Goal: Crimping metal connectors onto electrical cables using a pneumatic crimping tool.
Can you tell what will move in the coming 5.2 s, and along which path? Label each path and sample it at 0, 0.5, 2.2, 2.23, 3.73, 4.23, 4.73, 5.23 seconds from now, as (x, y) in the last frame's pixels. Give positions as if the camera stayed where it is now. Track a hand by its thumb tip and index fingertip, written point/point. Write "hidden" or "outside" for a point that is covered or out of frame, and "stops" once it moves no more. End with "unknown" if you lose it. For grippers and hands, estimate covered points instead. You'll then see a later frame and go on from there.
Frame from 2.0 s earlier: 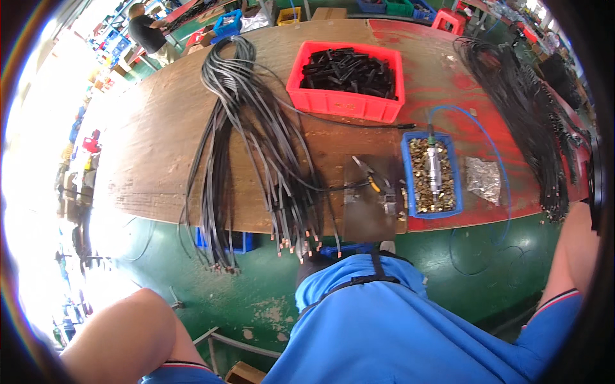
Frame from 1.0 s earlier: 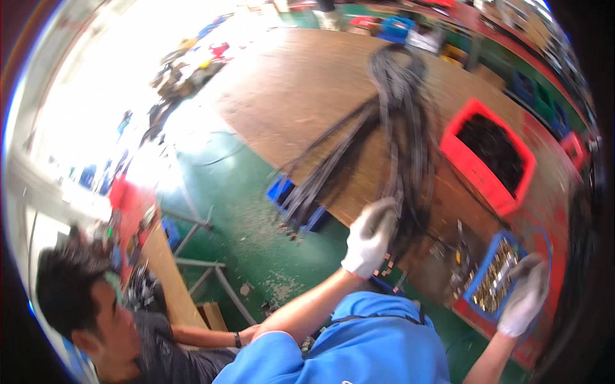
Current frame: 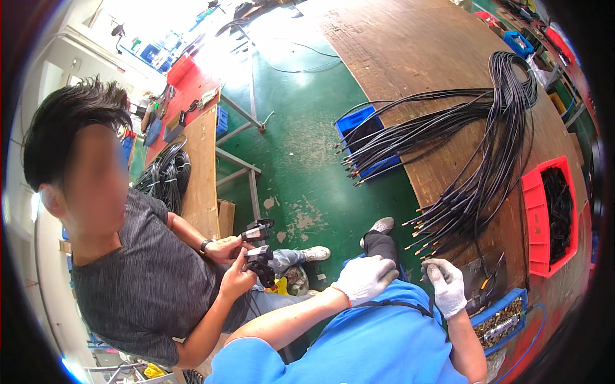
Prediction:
left hand: (394, 275)/(389, 268) (396, 271)/(393, 266) (345, 274)/(336, 273) (347, 273)/(338, 271) (483, 263)/(480, 259) (475, 298)/(478, 297) (472, 275)/(474, 270) (448, 262)/(445, 259)
right hand: (430, 268)/(425, 265) (431, 270)/(426, 267) (438, 276)/(432, 276) (439, 276)/(433, 276) (497, 310)/(494, 303) outside outside/(440, 380) (458, 343)/(459, 338)

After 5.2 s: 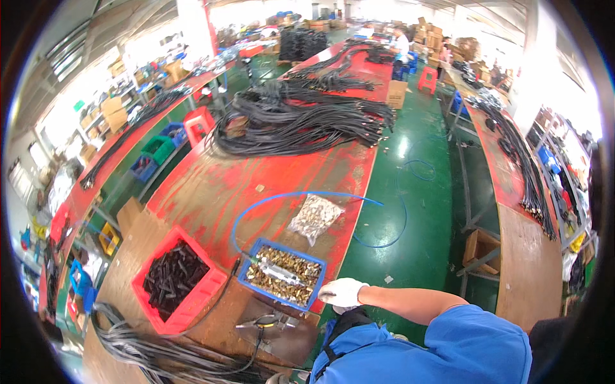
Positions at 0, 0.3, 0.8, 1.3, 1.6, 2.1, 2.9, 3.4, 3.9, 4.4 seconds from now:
left hand: (282, 374)/(283, 372) (276, 370)/(274, 367) (256, 348)/(254, 344) (259, 336)/(254, 332) (280, 337)/(273, 331) (361, 330)/(357, 319) (366, 300)/(363, 296) (355, 305)/(350, 298) (355, 304)/(346, 300) (359, 312)/(355, 312)
right hand: (323, 297)/(320, 294) (319, 291)/(317, 288) (299, 279)/(295, 279) (297, 298)/(291, 297) (308, 297)/(302, 295) (396, 276)/(395, 271) (366, 318)/(364, 312) (346, 308)/(342, 310) (351, 290)/(344, 285) (342, 302)/(332, 291)

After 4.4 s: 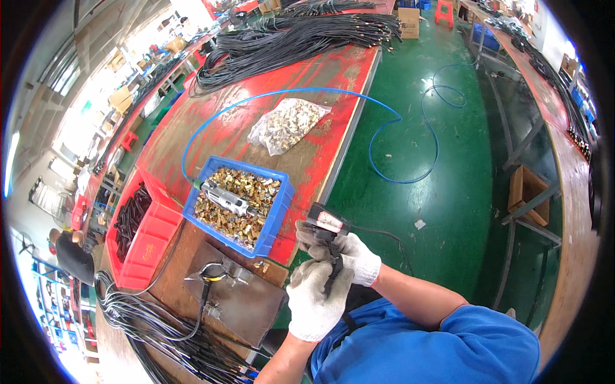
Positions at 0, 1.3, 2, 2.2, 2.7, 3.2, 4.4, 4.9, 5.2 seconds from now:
left hand: (344, 273)/(335, 273) (330, 298)/(335, 293) (239, 297)/(256, 284) (258, 306)/(271, 298) outside/(292, 380) outside outside outside (158, 383)/(151, 369)
right hand: (317, 253)/(302, 233) (263, 249)/(256, 238) (324, 382)/(285, 375) (298, 369)/(275, 363) outside outside outside outside outside/(234, 370)

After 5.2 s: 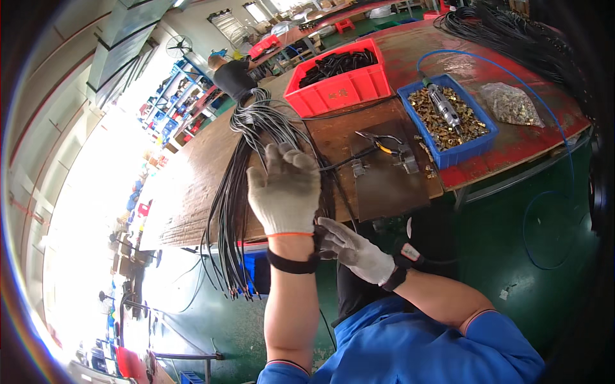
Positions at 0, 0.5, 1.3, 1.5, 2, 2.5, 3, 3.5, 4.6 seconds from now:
left hand: (251, 168)/(270, 148) (237, 161)/(261, 138) (263, 126)/(276, 126) (262, 134)/(275, 133) (214, 134)/(247, 115) (284, 102)/(304, 102) (383, 124)/(392, 120) (448, 203)/(440, 148) (468, 234)/(459, 214)
right hand: (337, 256)/(320, 219) (318, 239)/(312, 219) (291, 249)/(299, 216) (284, 257)/(291, 222) (297, 248)/(307, 215) (320, 214)/(324, 203) (378, 169)/(385, 162) (406, 125)/(412, 117) (358, 237)/(363, 228)

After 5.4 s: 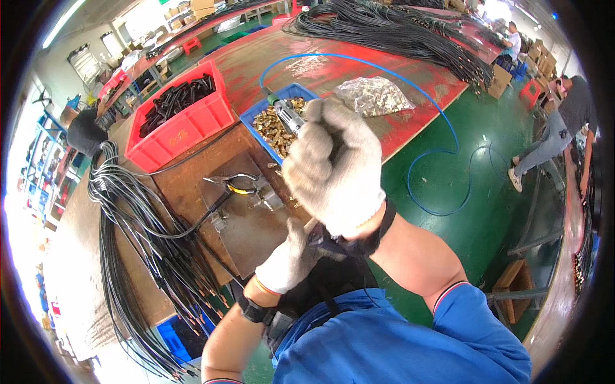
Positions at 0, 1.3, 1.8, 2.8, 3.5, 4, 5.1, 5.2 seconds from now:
left hand: (300, 230)/(330, 219) (297, 288)/(310, 273) (342, 309)/(354, 295) (354, 254)/(366, 263) (309, 228)/(320, 223) (342, 253)/(305, 213) (99, 280)/(109, 266) (96, 278)/(105, 264)
right hand: (317, 117)/(314, 131) (259, 348)/(259, 343) outside (258, 375)/(261, 358) (293, 135)/(284, 134) (267, 126)/(262, 134) (196, 348)/(189, 316) (187, 338)/(188, 324)

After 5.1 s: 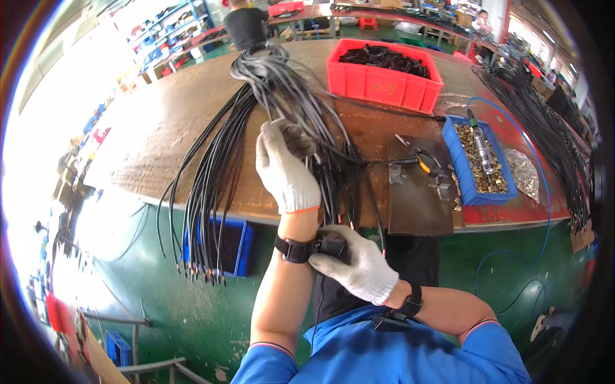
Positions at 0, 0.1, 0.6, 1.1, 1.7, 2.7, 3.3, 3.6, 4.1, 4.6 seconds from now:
yellow-handled needle-nose pliers: (419, 156) (419, 156) (419, 156) (419, 156) (419, 156) (415, 152) (425, 157) (422, 175) stops
left hand: (265, 124)/(284, 124) (267, 118)/(284, 118) (301, 82)/(316, 94) (379, 100)/(374, 96) (379, 141)/(377, 137) (369, 181)/(374, 164) (392, 163)/(384, 157) (394, 161)/(393, 150) stops
right hand: (310, 262)/(321, 229) (312, 247)/(312, 234) (303, 218)/(307, 201) (343, 189)/(340, 184) (420, 198)/(412, 192) (415, 164)/(422, 142) (420, 165)/(411, 161) (423, 185)/(423, 163) (427, 187)/(425, 160) (430, 185)/(429, 156)

